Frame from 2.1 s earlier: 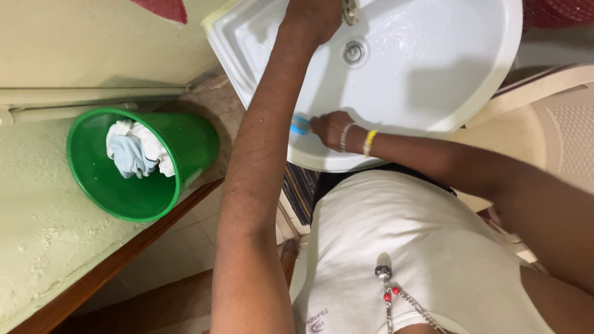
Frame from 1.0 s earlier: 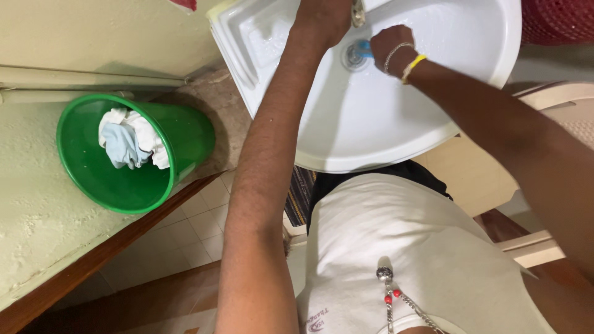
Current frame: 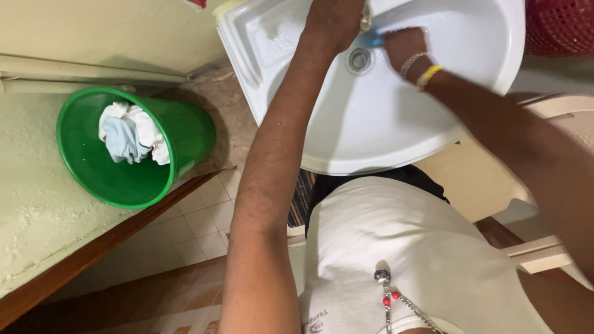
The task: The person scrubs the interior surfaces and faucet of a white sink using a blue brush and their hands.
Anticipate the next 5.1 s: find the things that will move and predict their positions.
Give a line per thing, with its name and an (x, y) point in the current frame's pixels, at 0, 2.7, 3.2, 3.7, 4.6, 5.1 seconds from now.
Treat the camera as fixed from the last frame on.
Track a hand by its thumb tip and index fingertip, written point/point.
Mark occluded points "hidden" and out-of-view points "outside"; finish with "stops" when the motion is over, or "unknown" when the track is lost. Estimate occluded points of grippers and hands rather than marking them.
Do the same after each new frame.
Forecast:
blue scrub brush: (374, 40) (430, 46) (425, 111) (317, 146) (368, 89) (332, 66)
right hand: (386, 47)/(390, 45) (442, 69)/(433, 62) (407, 116)/(413, 114) (344, 150)/(345, 150) (382, 90)/(380, 92) (339, 71)/(344, 68)

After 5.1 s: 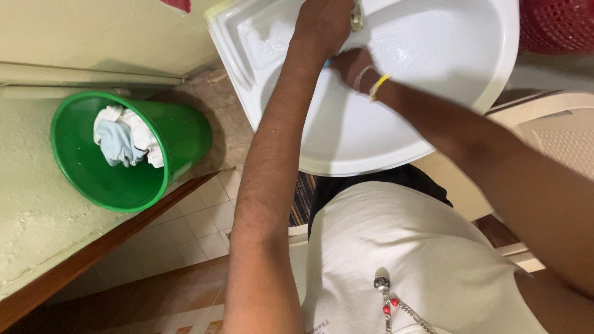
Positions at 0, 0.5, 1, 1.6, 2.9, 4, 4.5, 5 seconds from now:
blue scrub brush: (329, 63) (394, 60) (363, 62) (343, 47) hidden (408, 13) (431, 12) (449, 24)
left hand: (341, 9)/(344, 7) (331, 18)/outside (325, 19)/outside (326, 31)/outside (316, 29)/outside (314, 27)/outside stops
right hand: (336, 68)/(341, 64) (399, 85)/(398, 86) (366, 68)/(366, 80) (340, 55)/(344, 60) (308, 86)/(317, 86) (402, 27)/(415, 29) (431, 29)/(441, 30) (450, 30)/(461, 34)

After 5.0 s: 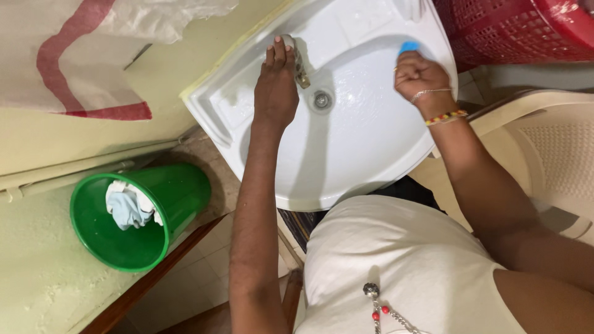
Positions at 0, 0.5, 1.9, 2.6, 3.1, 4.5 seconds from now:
blue scrub brush: (409, 48) (358, 59) hidden (313, 91) (323, 81) (377, 52)
left hand: (278, 81)/(287, 45) (285, 78)/(292, 47) (289, 69)/(298, 44) (293, 72)/(299, 44) (292, 72)/(298, 42) (284, 74)/(292, 42)
right hand: (412, 53)/(422, 56) (354, 72)/(361, 73) (275, 145)/(277, 146) (312, 104)/(316, 107) (329, 85)/(335, 88) (372, 56)/(378, 61)

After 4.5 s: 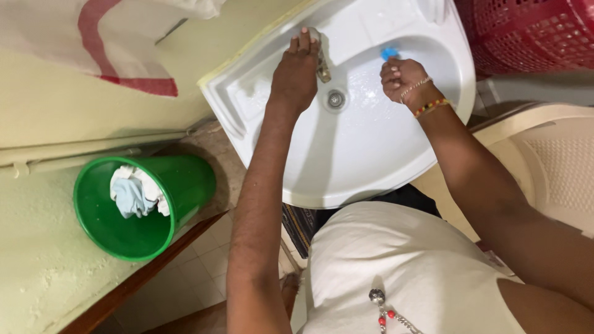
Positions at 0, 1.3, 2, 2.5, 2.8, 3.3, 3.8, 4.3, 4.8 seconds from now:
blue scrub brush: (391, 56) (339, 57) (327, 29) (346, 42) (400, 11) (333, 39) (331, 50) (340, 102) (312, 77)
left hand: (302, 68)/(312, 38) (308, 68)/(318, 36) (302, 66)/(313, 35) (302, 66)/(311, 35) (302, 68)/(313, 36) (302, 68)/(314, 36) (306, 67)/(313, 35) (345, 125)/(353, 127) (314, 97)/(321, 106)
right hand: (386, 59)/(391, 64) (347, 66)/(361, 79) (352, 43)/(353, 40) (367, 59)/(370, 58) (411, 32)/(415, 32) (341, 49)/(356, 61) (335, 59)/(357, 69) (365, 125)/(363, 94) (338, 58)/(310, 42)

